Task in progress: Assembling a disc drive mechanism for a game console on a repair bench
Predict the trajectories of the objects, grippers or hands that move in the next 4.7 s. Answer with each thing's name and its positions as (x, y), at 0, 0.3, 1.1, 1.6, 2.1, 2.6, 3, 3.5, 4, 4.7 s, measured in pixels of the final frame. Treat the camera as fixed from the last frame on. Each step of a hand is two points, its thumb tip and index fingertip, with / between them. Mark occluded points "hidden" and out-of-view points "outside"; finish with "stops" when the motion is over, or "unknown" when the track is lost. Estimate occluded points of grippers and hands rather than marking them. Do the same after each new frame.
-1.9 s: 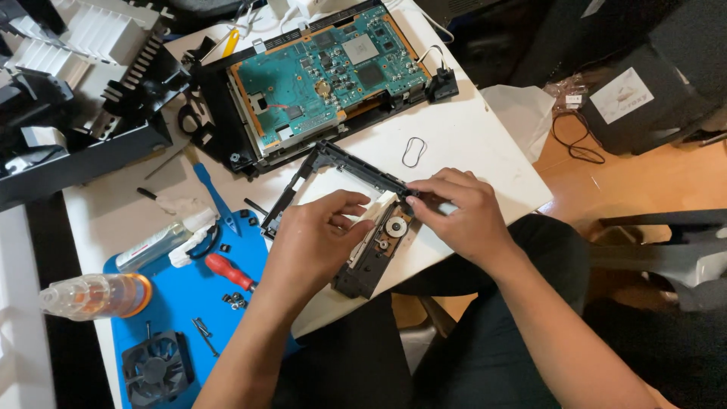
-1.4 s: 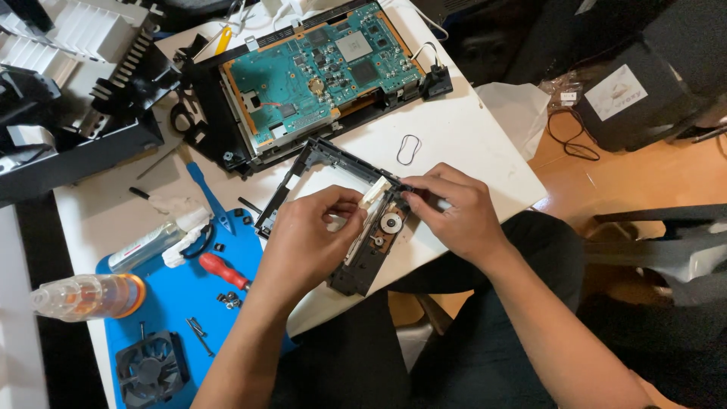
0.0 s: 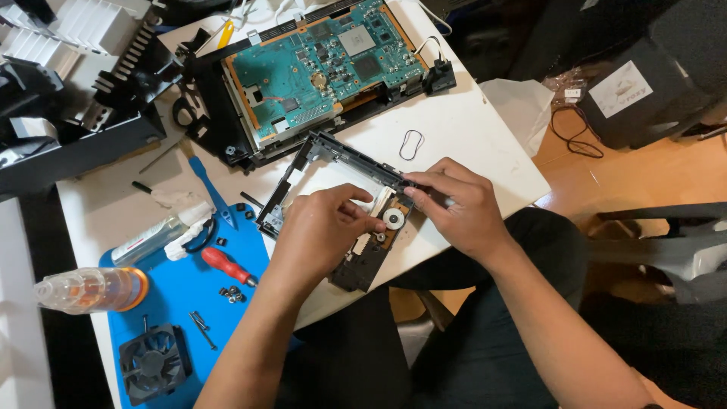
black disc drive frame: (335, 209) (336, 209) (337, 208) (338, 207) (338, 208) (352, 203) (370, 193) (373, 197) (358, 202) (355, 203)
white plastic slider bar: (370, 222) (370, 220) (371, 221) (376, 223) (376, 221) (391, 210) (419, 199) (420, 200) (397, 199) (393, 202)
large white gear: hidden hidden hidden hidden hidden (321, 200) (321, 200) (295, 203) (395, 239) (395, 246)
left hand: (379, 226)/(370, 202) (377, 232)/(370, 213) (375, 228)/(374, 208) (376, 218)/(378, 205) (377, 212)/(376, 198) (242, 165)/(257, 140) (262, 197)/(274, 168) (298, 209)/(305, 189) (399, 263)/(398, 225) (398, 257)/(397, 231)
right hand: (409, 189)/(405, 176) (409, 190)/(405, 176) (409, 191)/(407, 176) (409, 189)/(407, 174) (407, 188)/(404, 174) (419, 171)/(415, 162) (445, 156)/(443, 147) (446, 155)/(445, 146) (421, 164)/(421, 155) (419, 167)/(418, 156)

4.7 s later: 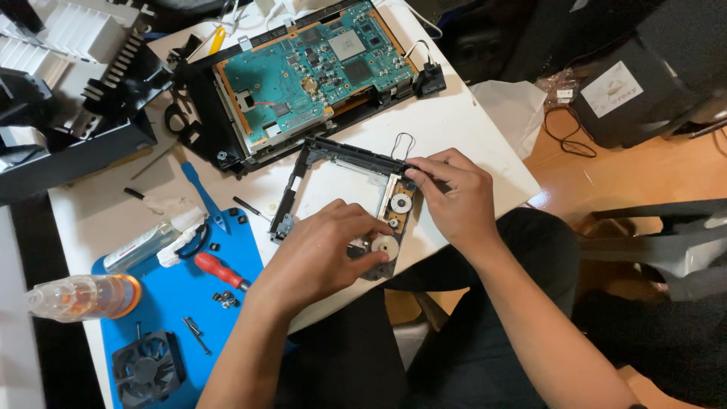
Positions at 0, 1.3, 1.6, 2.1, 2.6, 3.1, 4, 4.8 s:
black disc drive frame: (346, 206) (348, 205) (348, 206) (347, 204) (348, 204) (353, 203) (276, 206) (308, 223)
white plastic slider bar: (384, 204) (386, 208) (386, 208) (389, 196) (382, 208) (390, 208) (321, 204) (353, 218)
large white gear: (385, 248) (387, 247) (386, 248) (386, 248) (385, 247) (390, 250) (333, 245) (360, 265)
small white gear: hidden hidden (290, 224) (345, 228) (391, 231) (396, 235) (335, 227) (367, 247)
tiny black screw: hidden hidden hidden hidden hidden hidden (423, 158) (382, 216)
left hand: (389, 259)/(388, 234) (264, 207)/(269, 206) (312, 215)/(318, 202) (396, 232)/(400, 235) (343, 208)/(354, 197) (331, 266)/(344, 251) (247, 277)/(282, 260) (284, 297)/(315, 276)
right hand: (410, 169)/(408, 158) (415, 169)/(412, 160) (413, 169)/(411, 160) (413, 170)/(411, 161) (414, 172)/(409, 159) (422, 170)/(417, 158) (440, 166)/(429, 155) (390, 229)/(382, 221)

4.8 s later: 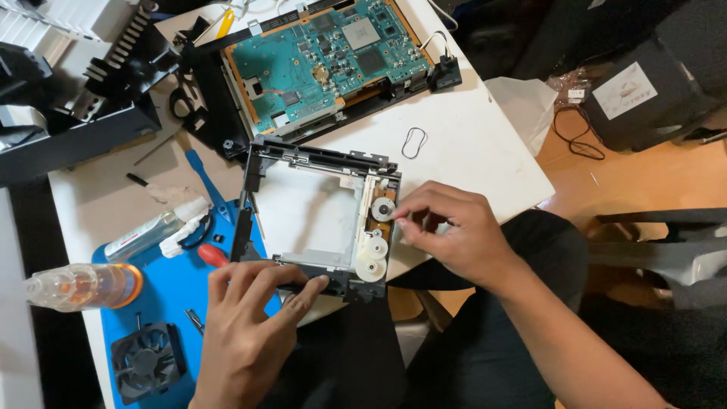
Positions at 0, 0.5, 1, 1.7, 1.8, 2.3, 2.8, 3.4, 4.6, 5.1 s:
black disc drive frame: (316, 219) (326, 220) (326, 217) (323, 211) (323, 210) (323, 205) (341, 199) (350, 188) (352, 183) (352, 181)
white plastic slider bar: (362, 216) (372, 220) (368, 218) (363, 229) (362, 227) (361, 223) (377, 219) (365, 218) (364, 214) (371, 211)
large white gear: (370, 266) (378, 265) (371, 262) (367, 261) (364, 259) (360, 255) (363, 260) (345, 243) (342, 237) hidden
small white gear: (376, 247) (382, 247) (376, 246) (375, 245) (373, 244) (369, 240) (376, 246) (362, 236) (358, 232) hidden
thin black precision screwdriver: (257, 211) (257, 211) (257, 211) (257, 211) (257, 211) (257, 211) (257, 211) (257, 211) (275, 202) (360, 232)
left hand: (289, 295)/(322, 274) (303, 286)/(335, 269) (302, 280)/(327, 268) (289, 265)/(323, 260) (284, 264)/(319, 259) (284, 264)/(313, 251) (284, 248)/(320, 244) (227, 199)/(231, 183) (276, 208)/(279, 194) (362, 231)/(362, 226)
right hand: (400, 228)/(393, 220) (397, 234)/(384, 228) (406, 220)/(393, 216) (392, 240)/(396, 230) (391, 236)/(393, 227) (387, 225)/(378, 221) (396, 254)/(391, 234) (383, 240)/(387, 223) (377, 240)/(385, 209) (377, 241)/(380, 218)

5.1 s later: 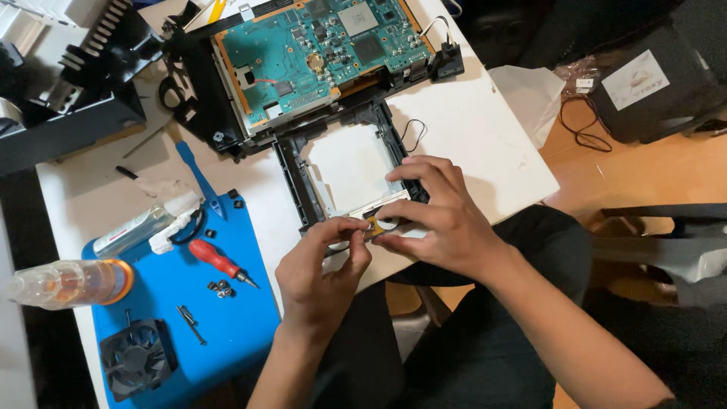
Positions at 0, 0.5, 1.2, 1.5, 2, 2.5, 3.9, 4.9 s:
thin black precision screwdriver: (354, 231) (357, 228) (358, 225) (356, 222) (357, 218) (357, 217) stops
left hand: (356, 229)/(356, 225) (358, 227)/(363, 218) (360, 230)/(364, 217) (357, 226)/(358, 214) (354, 223)/(357, 213) (354, 221)/(356, 211) (354, 222)/(356, 207) (353, 221)/(354, 188)

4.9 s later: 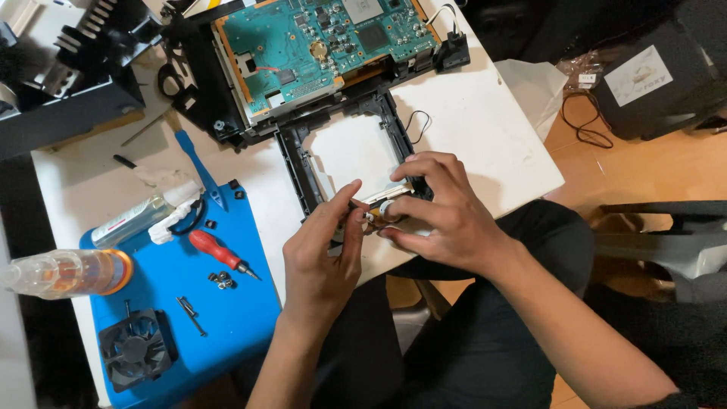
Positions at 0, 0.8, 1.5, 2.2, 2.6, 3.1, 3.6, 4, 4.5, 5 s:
white plastic slider bar: (378, 197) (372, 201) (372, 199) (363, 204) stops
thin black precision screwdriver: (358, 203) (349, 204) (345, 206) (337, 218) (332, 218) (328, 214) (336, 218) (340, 221) hidden hidden
tiny black screw: hidden hidden (388, 209) (365, 216) (363, 217) (380, 216) (363, 219) (362, 219) (362, 216) hidden
left hand: (356, 213)/(358, 178) (349, 210)/(344, 178) (344, 213)/(342, 185) (337, 220)/(339, 207) (331, 219)/(335, 205) (320, 218)/(315, 194) (326, 222)/(326, 207) (324, 219)/(329, 209) (335, 220)/(344, 215) (354, 220)/(371, 214)
right hand: (381, 226)/(391, 217) (380, 234)/(385, 226) (396, 209)/(397, 210) (378, 223)/(376, 219) (374, 222)/(373, 222) (378, 217)/(388, 221) (367, 218)/(367, 222) (365, 218)/(366, 224) (364, 216)/(367, 223) (369, 222)/(379, 220)

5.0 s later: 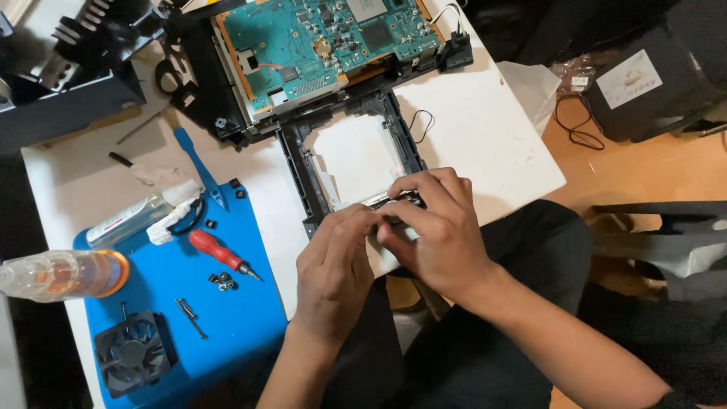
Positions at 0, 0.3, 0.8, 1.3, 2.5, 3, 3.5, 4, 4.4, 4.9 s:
white plastic slider bar: (374, 199) (378, 193) (377, 196) (382, 194) (392, 191) (392, 190) (392, 190) (393, 189) (392, 190) (386, 194)
left hand: (364, 218)/(381, 212) (366, 208)/(391, 200) (369, 215)/(391, 209) (375, 214)/(388, 205) (376, 212)/(399, 199) (369, 210)/(394, 196) (371, 210)/(398, 195) (372, 211)/(398, 192) (385, 213)/(411, 192) (392, 218)/(407, 212)
right hand: (377, 220)/(387, 218) (372, 223)/(392, 219) (381, 221)/(390, 221) (387, 222)/(388, 211) (399, 225)/(402, 189) stops

